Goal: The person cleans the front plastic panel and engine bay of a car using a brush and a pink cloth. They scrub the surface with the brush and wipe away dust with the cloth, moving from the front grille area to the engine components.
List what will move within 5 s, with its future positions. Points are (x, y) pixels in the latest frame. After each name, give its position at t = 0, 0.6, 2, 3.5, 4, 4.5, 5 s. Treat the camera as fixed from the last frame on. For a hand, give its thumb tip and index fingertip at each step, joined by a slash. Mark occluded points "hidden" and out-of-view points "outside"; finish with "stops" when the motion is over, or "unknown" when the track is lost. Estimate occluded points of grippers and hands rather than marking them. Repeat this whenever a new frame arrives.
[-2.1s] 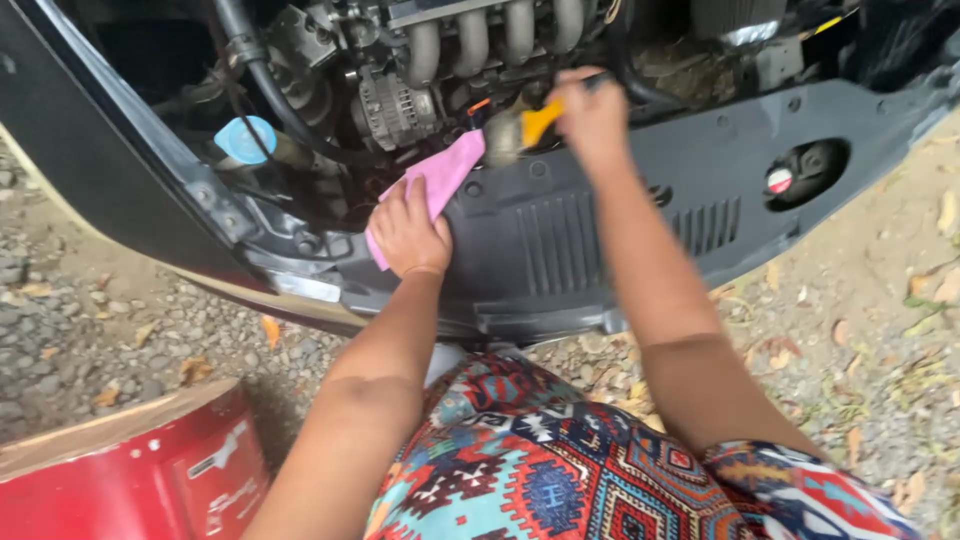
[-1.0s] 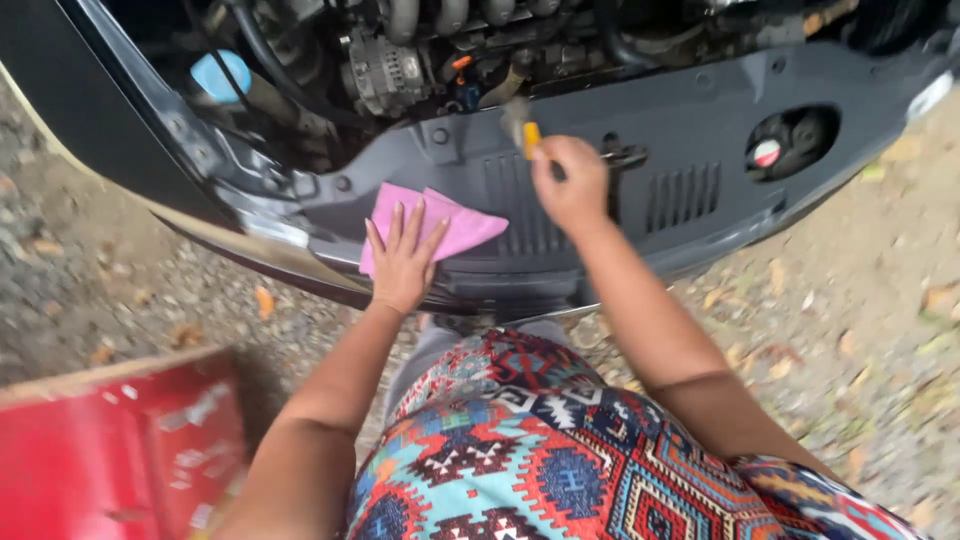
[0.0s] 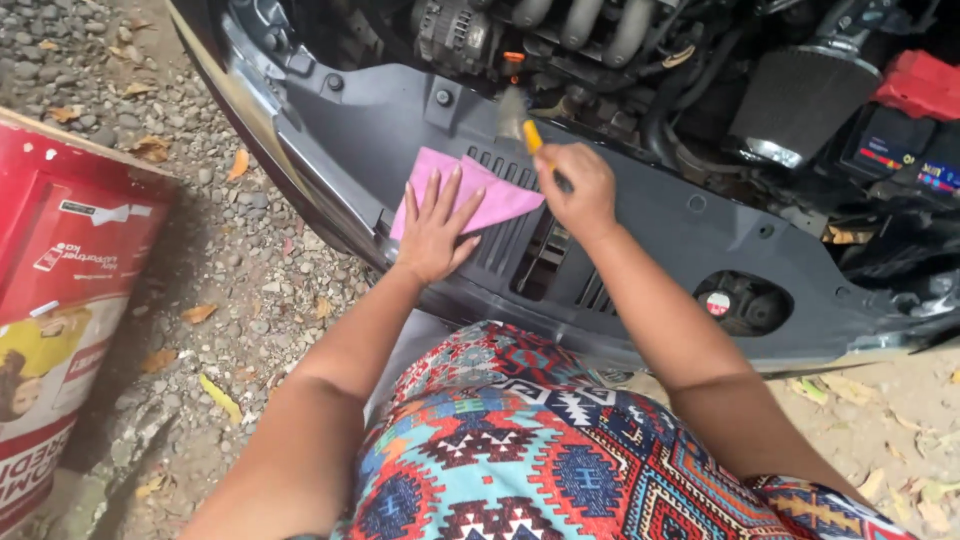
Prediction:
pink cloth: (462, 195) (545, 116) (285, 165) (118, 132) (111, 91) (109, 97) (123, 92)
yellow-handled paintbrush: (531, 137) (732, 230) (490, 205) (292, 65) (302, 37) (307, 33) (308, 32)
left hand: (483, 238)/(485, 192) (567, 128)/(563, 105) (302, 201)/(291, 162) (137, 160)/(122, 126) (129, 129)/(115, 88) (128, 136)/(113, 96) (142, 129)/(126, 87)
right hand: (537, 162)/(534, 151) (718, 252)/(736, 238) (508, 205)/(502, 206) (305, 57)/(308, 62) (314, 34)/(314, 35) (335, 58)/(315, 56) (315, 94)/(318, 93)

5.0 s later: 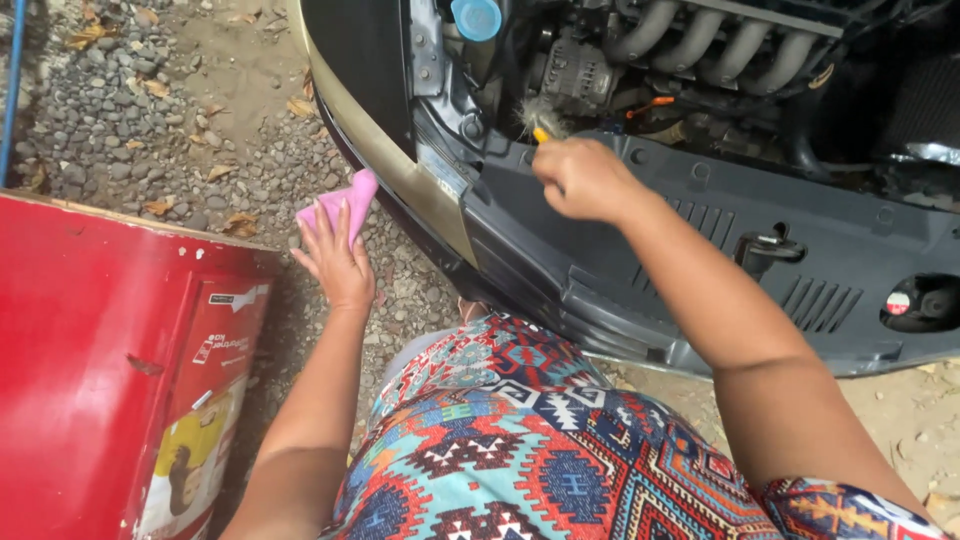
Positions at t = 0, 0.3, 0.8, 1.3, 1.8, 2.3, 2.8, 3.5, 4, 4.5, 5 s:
pink cloth: (342, 207) (346, 204) (348, 205) (355, 194) (343, 192) (335, 177) (413, 95) (295, 253) (312, 166) (428, 128) (510, 184)
yellow-handled paintbrush: (542, 133) (544, 139) (551, 128) (557, 197) (550, 150) (442, 179) (560, 255) (428, 158) (467, 180) (569, 215) (764, 245)
left hand: (357, 236)/(346, 202) (363, 234)/(352, 199) (364, 235)/(354, 200) (369, 223)/(359, 188) (360, 220)/(348, 186) (346, 210)/(328, 174) (426, 122)/(421, 75) (313, 284)/(293, 260) (330, 209)/(309, 178) (442, 154)/(434, 111) (527, 232)/(549, 206)
right hand: (545, 186)/(551, 185) (557, 165)/(559, 171) (562, 153)/(564, 160) (573, 229)/(568, 237) (558, 187)/(550, 197) (445, 217)/(450, 219) (578, 290)/(575, 297) (437, 187)/(438, 193) (487, 208)/(479, 213) (588, 231)/(587, 234) (762, 278)/(756, 278)

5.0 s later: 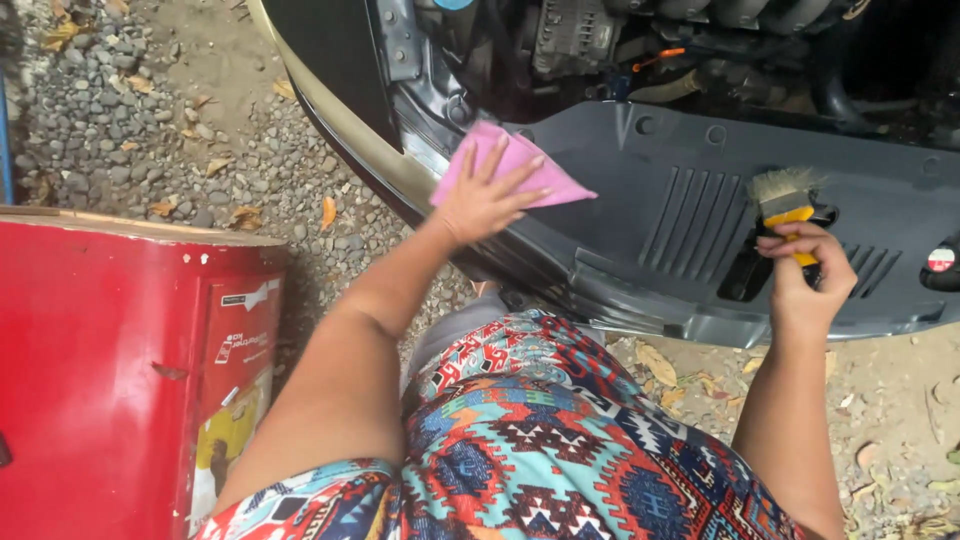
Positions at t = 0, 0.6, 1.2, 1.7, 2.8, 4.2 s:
pink cloth: (507, 168) (591, 164) (641, 267) (592, 216) (511, 282) (514, 219)
yellow-handled paintbrush: (790, 219) (785, 213) (813, 225) (767, 293) (723, 251) (679, 242)
left hand: (529, 217)/(550, 189) (585, 189)/(620, 164) (644, 280)/(672, 268) (590, 234)/(597, 198) (527, 304)/(507, 291) (523, 252)/(508, 222)
right hand: (788, 255)/(781, 257) (778, 257)/(767, 253) (815, 268)/(805, 271) (802, 323)/(770, 308) (724, 283)/(729, 283) (683, 246)/(687, 251)

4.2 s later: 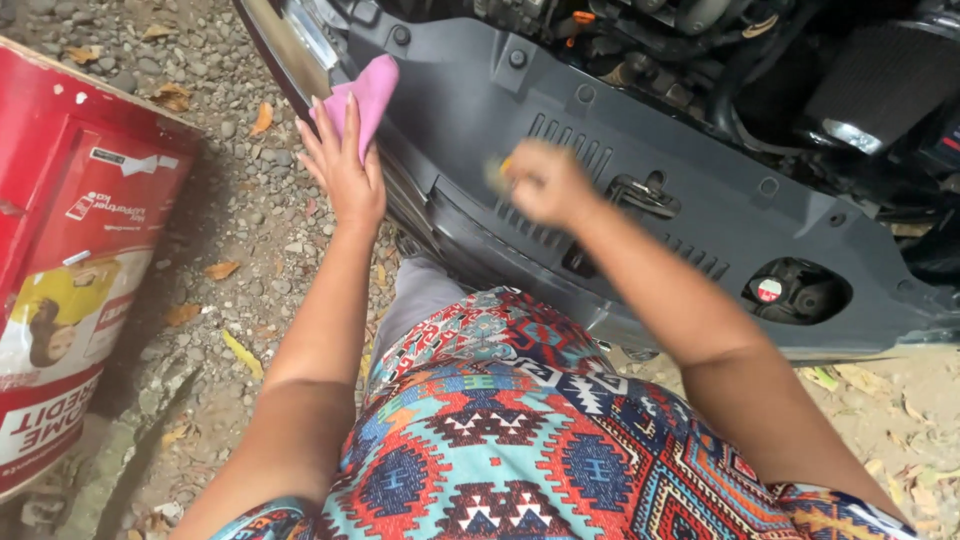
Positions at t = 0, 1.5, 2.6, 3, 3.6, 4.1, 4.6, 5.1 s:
pink cloth: (360, 102) (618, 159) (672, 209) (623, 259) (628, 287) (638, 190) (611, 193) (572, 214)
yellow-handled paintbrush: (510, 171) (661, 252) (769, 270) (689, 338) (702, 324) (738, 315) (709, 317) (693, 275)
left hand: (367, 145)/(350, 100) (618, 200)/(654, 170) (655, 239)/(692, 201) (601, 284)/(641, 270) (621, 312)/(637, 289) (612, 218)/(639, 183) (584, 216)/(622, 190) (562, 239)/(599, 219)
right hand: (513, 177)/(515, 183) (669, 287)/(656, 281) (795, 282)/(788, 281) (683, 359)/(690, 348) (688, 343)/(690, 338) (738, 334)/(732, 331) (715, 337)/(708, 335) (697, 295)/(694, 299)

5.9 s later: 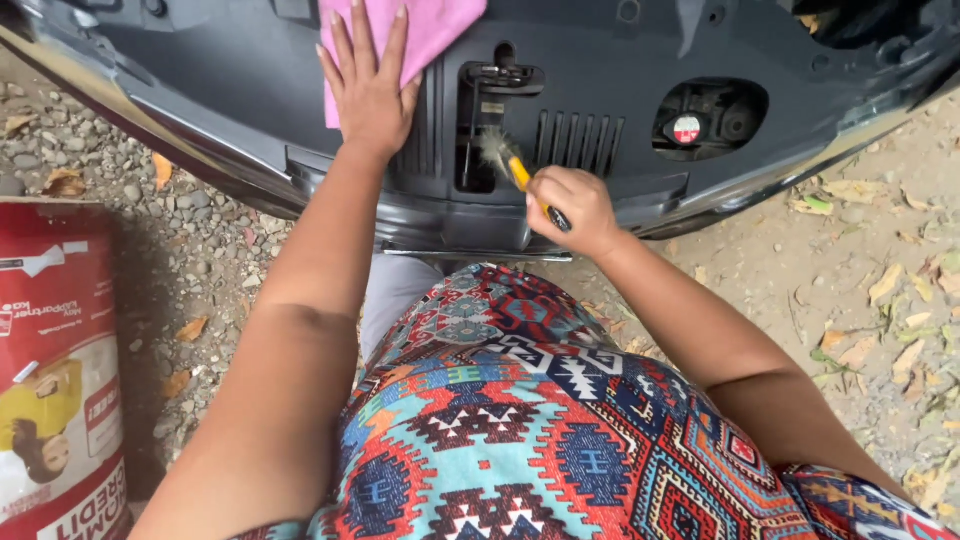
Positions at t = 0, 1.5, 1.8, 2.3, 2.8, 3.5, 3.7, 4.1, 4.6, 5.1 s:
yellow-handled paintbrush: (521, 175) (497, 121) (552, 49) (503, 16) (509, 17) (550, 90) (555, 107) (516, 112) (506, 149) (496, 120)
right hand: (533, 192)/(532, 196) (511, 141)/(510, 148) (566, 35)/(561, 38) outside/(511, 2) (512, 18)/(519, 8) (569, 50)/(572, 60) (587, 128)/(570, 101) (563, 156)/(518, 135) (540, 181)/(515, 176) (525, 145)/(509, 138)

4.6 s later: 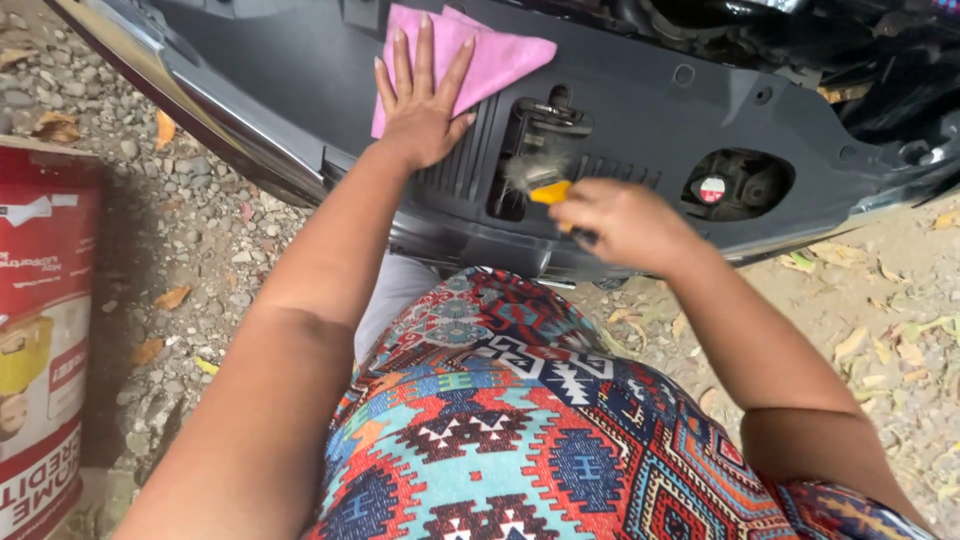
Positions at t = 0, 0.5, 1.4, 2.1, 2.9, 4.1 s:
pink cloth: (451, 62) (454, 62) (457, 64) (454, 61) (453, 61) (439, 83)
yellow-handled paintbrush: (550, 192) (538, 157) (535, 155) (534, 166) (619, 156) (606, 96)
left hand: (471, 117)/(469, 40) (471, 116)/(469, 39) (469, 115)/(470, 39) (469, 116)/(469, 40) (468, 110)/(471, 41) (436, 125)/(452, 63)
right hand: (578, 227)/(555, 219) (563, 185)/(548, 175) (554, 181)/(540, 176) (558, 197)/(538, 184) (624, 182)/(623, 162) (615, 112)/(612, 117)

